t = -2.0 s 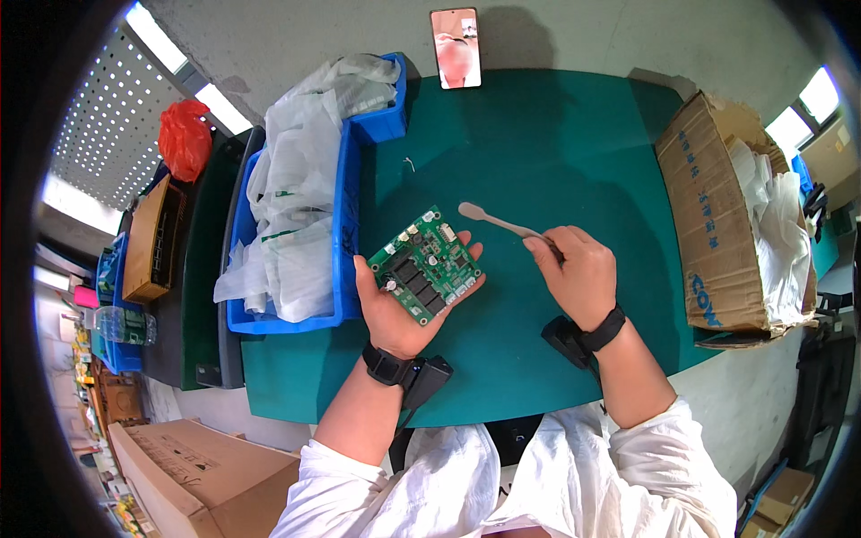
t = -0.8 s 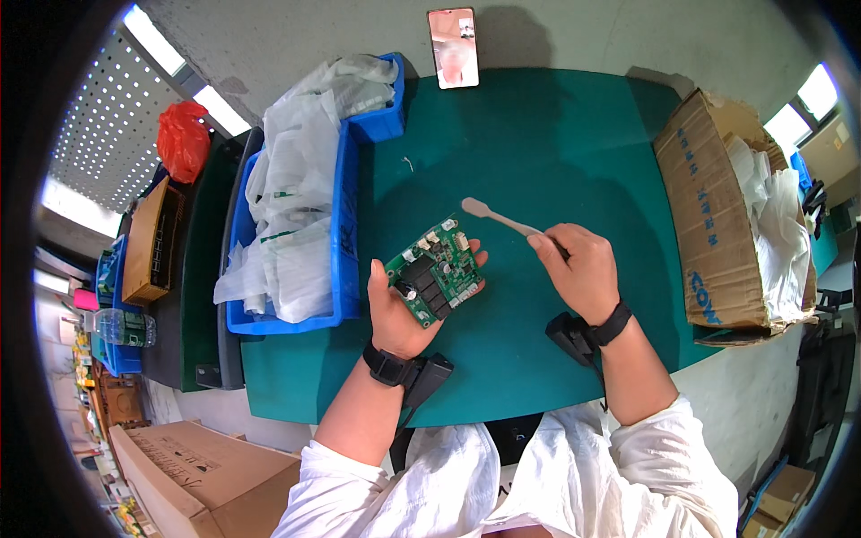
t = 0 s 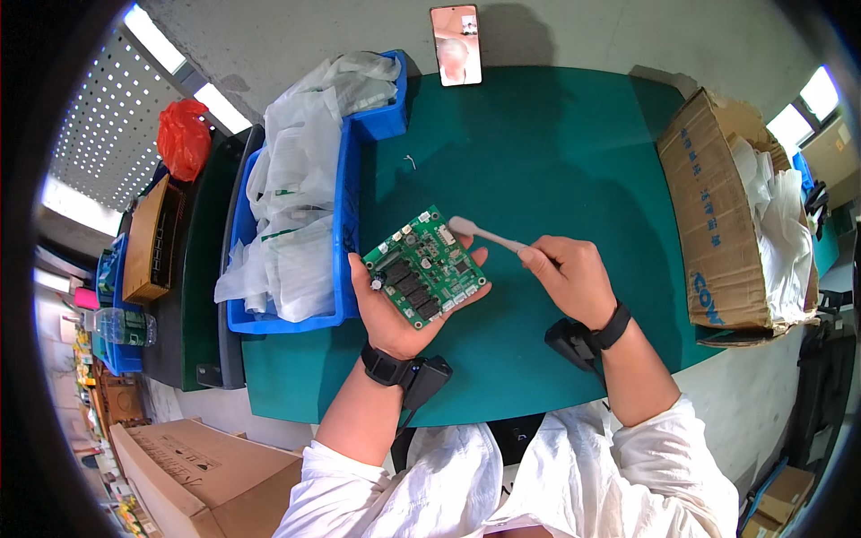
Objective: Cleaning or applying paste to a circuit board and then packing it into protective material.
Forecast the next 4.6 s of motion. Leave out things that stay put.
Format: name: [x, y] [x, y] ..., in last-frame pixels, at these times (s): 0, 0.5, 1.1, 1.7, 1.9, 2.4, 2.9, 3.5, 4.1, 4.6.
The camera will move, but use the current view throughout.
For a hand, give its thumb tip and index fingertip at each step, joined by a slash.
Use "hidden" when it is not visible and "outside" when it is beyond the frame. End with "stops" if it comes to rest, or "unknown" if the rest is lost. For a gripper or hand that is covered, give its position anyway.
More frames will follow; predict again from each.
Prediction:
green circuit board: [425, 268] [420, 265] [429, 262] [414, 258] [410, 255] [412, 257] [414, 258] [421, 259] [429, 261] [435, 264]
beige toothbrush: [503, 242] [494, 271] [467, 291] [489, 291] [509, 263] [483, 279] [479, 274] [493, 243] [494, 247] [485, 258]
left hand: [345, 253]/[434, 218] [341, 254]/[430, 215] [355, 275]/[436, 216] [336, 269]/[420, 211] [334, 264]/[416, 208] unknown
right hand: [522, 253]/[533, 262] [515, 277]/[535, 287] [481, 302]/[489, 323] [515, 298]/[534, 305] [532, 270]/[549, 278] [504, 287]/[521, 286] [495, 285]/[512, 290] [514, 258]/[531, 264] [514, 261]/[533, 269] [502, 272]/[515, 289]

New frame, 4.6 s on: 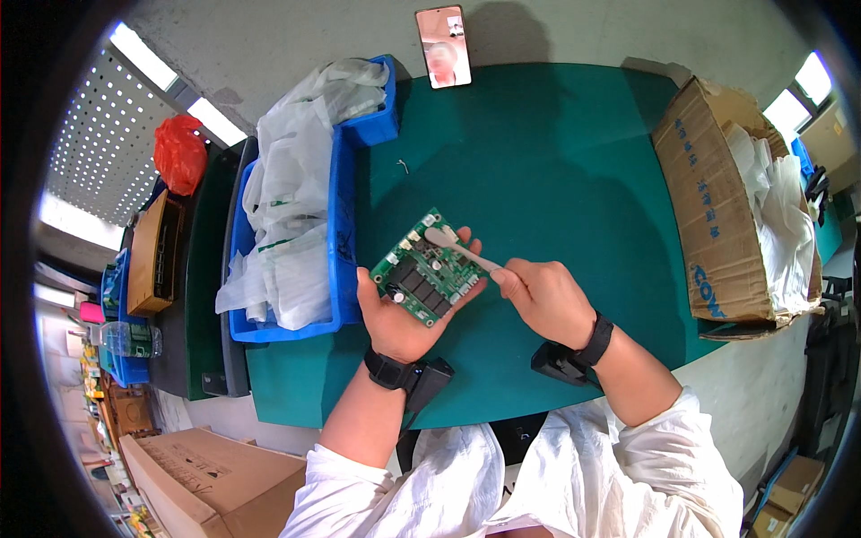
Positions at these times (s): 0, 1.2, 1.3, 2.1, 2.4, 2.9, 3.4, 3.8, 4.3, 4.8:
green circuit board: [428, 268] [403, 260] [402, 259] [401, 258] [400, 257] [408, 260] [417, 263] [425, 265] stops
beige toothbrush: [479, 260] [458, 293] [460, 293] [480, 287] [494, 249] [483, 257] [479, 260] [477, 266] [480, 264] [480, 254]
left hand: [354, 270]/[437, 221] [327, 280]/[404, 213] [325, 278]/[401, 212] unknown
right hand: [496, 273]/[511, 289] [476, 303]/[495, 320] [478, 303]/[497, 319] [502, 290]/[520, 295] [515, 265]/[536, 272] [504, 267]/[521, 273] stops

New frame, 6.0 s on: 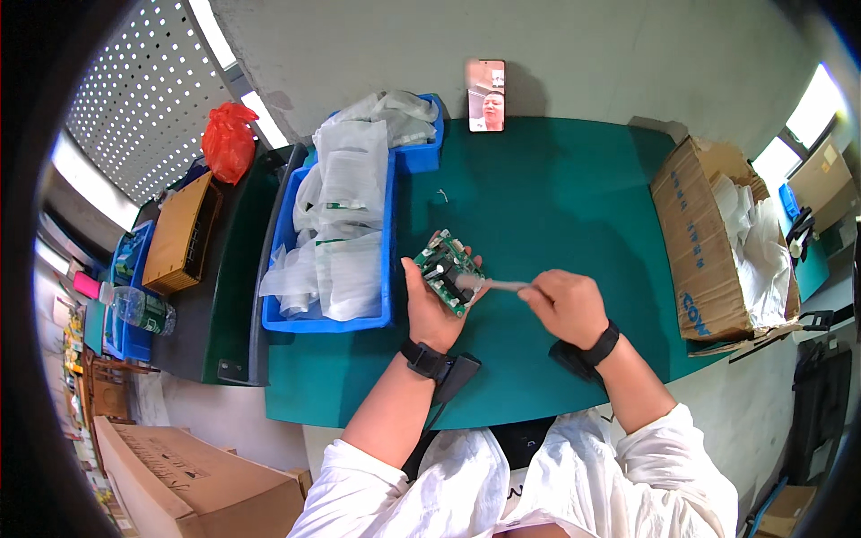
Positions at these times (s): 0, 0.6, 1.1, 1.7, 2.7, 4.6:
green circuit board: [448, 272] [456, 276] [453, 275] [453, 275] [477, 286] [501, 289]
beige toothbrush: [507, 285] [519, 292] [538, 287] [536, 294] [529, 273] [534, 260]
left hand: [398, 259]/[445, 239] [399, 259]/[455, 236] [401, 258]/[466, 236] [395, 256]/[464, 234] [447, 277]/[484, 247] [425, 259]/[503, 255]
right hand: [522, 295]/[536, 295] [528, 306]/[545, 310] [552, 297]/[568, 302] [553, 300]/[566, 310] [543, 285]/[564, 305] [543, 287]/[541, 267]

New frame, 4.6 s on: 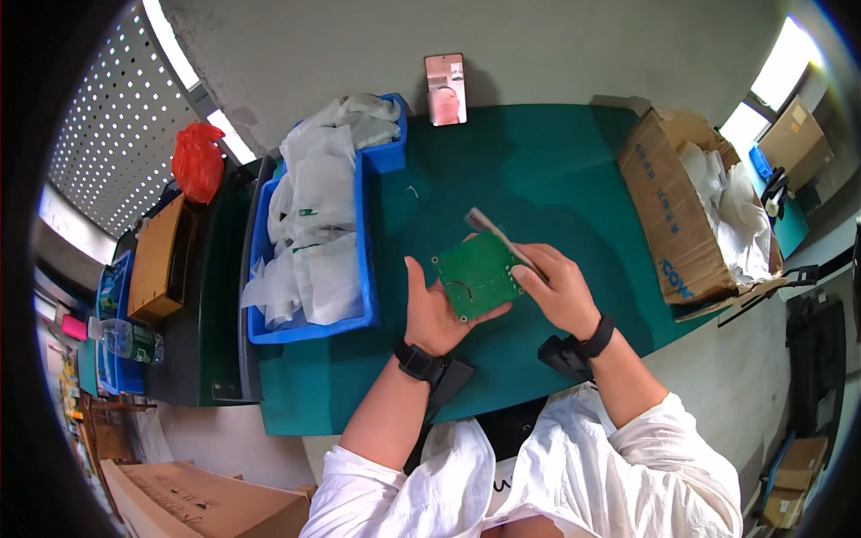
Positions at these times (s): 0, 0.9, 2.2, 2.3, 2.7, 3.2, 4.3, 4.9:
green circuit board: [478, 276] [444, 255] [460, 266] [464, 267] [442, 256] [451, 260] [450, 271] [442, 274]
beige toothbrush: [507, 243] [510, 269] [518, 245] [518, 243] [469, 304] [472, 261] [611, 270] [611, 270]
white foam wrapping sheet: hidden hidden hidden hidden hidden hidden [735, 219] [702, 208]
left hand: [400, 256]/[476, 243] [388, 254]/[435, 233] [399, 254]/[453, 239] [402, 252]/[456, 239] [388, 257]/[430, 237] [394, 254]/[443, 237] [387, 253]/[440, 240] [378, 259]/[426, 244]
right hand: [519, 268]/[515, 250] [531, 289]/[528, 274] [539, 260]/[537, 247] [538, 258]/[536, 245] [494, 318]/[494, 307] [496, 276]/[496, 263] [748, 213]/[756, 210] [674, 216]/[653, 218]

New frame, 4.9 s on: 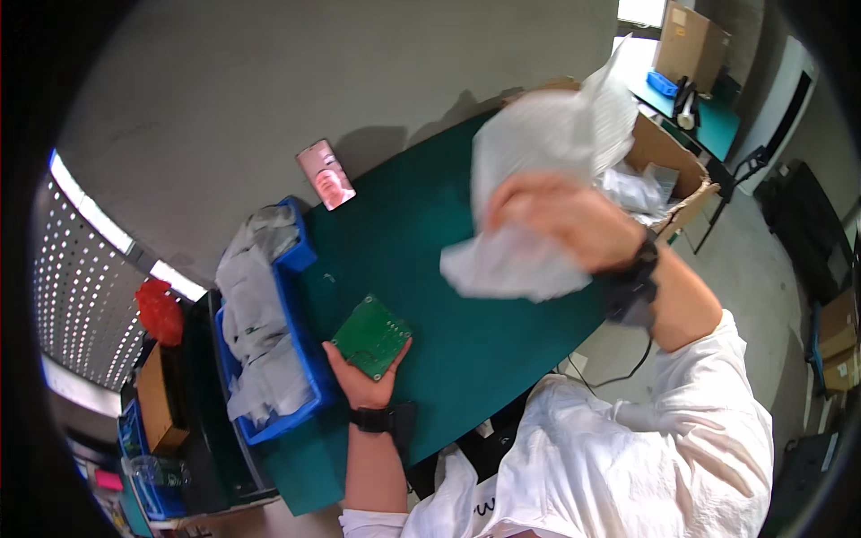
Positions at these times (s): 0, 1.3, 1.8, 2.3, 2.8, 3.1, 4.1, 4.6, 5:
green circuit board: [371, 338] [401, 347] [388, 353] [388, 353] [388, 353] [393, 353] [376, 349] [374, 336] [374, 336]
white foam wrapping sheet: [541, 188] [453, 307] [457, 311] [449, 306] [437, 307] [451, 294] [453, 311] [441, 308] [443, 290]
left hand: [321, 343]/[357, 315] [429, 364]/[394, 329] [409, 392]/[385, 368] [422, 417]/[403, 391] [395, 381]/[389, 377] [406, 396]/[408, 387] [413, 407]/[416, 405] [378, 367]/[374, 362] [374, 332]/[361, 320]
right hand: [509, 214]/[496, 224] [485, 378]/[457, 352] [527, 263]/[528, 225] [534, 221]/[518, 223] [487, 276]/[481, 231] [414, 349]/[396, 327] [400, 357]/[359, 326] [446, 346]/[444, 330] [421, 305]/[421, 298]

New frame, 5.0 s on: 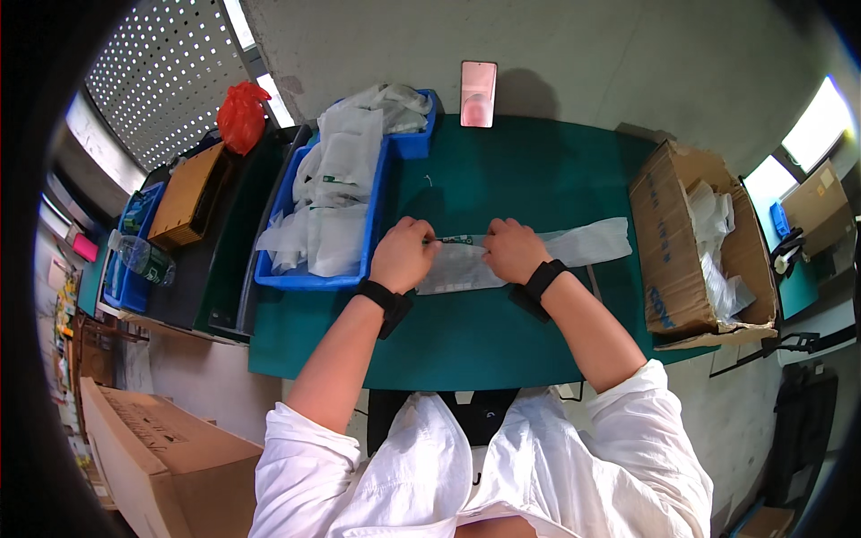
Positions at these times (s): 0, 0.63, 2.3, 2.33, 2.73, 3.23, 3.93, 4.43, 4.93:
white foam wrapping sheet: [518, 256] [505, 244] [452, 311] [453, 312] [428, 287] [460, 332] [460, 355] [394, 385] [381, 356]
left hand: [438, 252]/[431, 234] [445, 275]/[426, 238] [419, 304]/[445, 293] [418, 304]/[444, 294] [407, 284]/[415, 265] [442, 343]/[442, 320] [448, 359]/[448, 332] [374, 360]/[384, 347] [353, 339]/[360, 320]
right hand: [489, 256]/[492, 250] [478, 322]/[482, 305] [470, 382]/[462, 382] [469, 381]/[462, 381] [463, 379]/[445, 365] [487, 298]/[449, 302] [481, 354]/[454, 348] [412, 385]/[388, 368] [407, 377]/[386, 339]

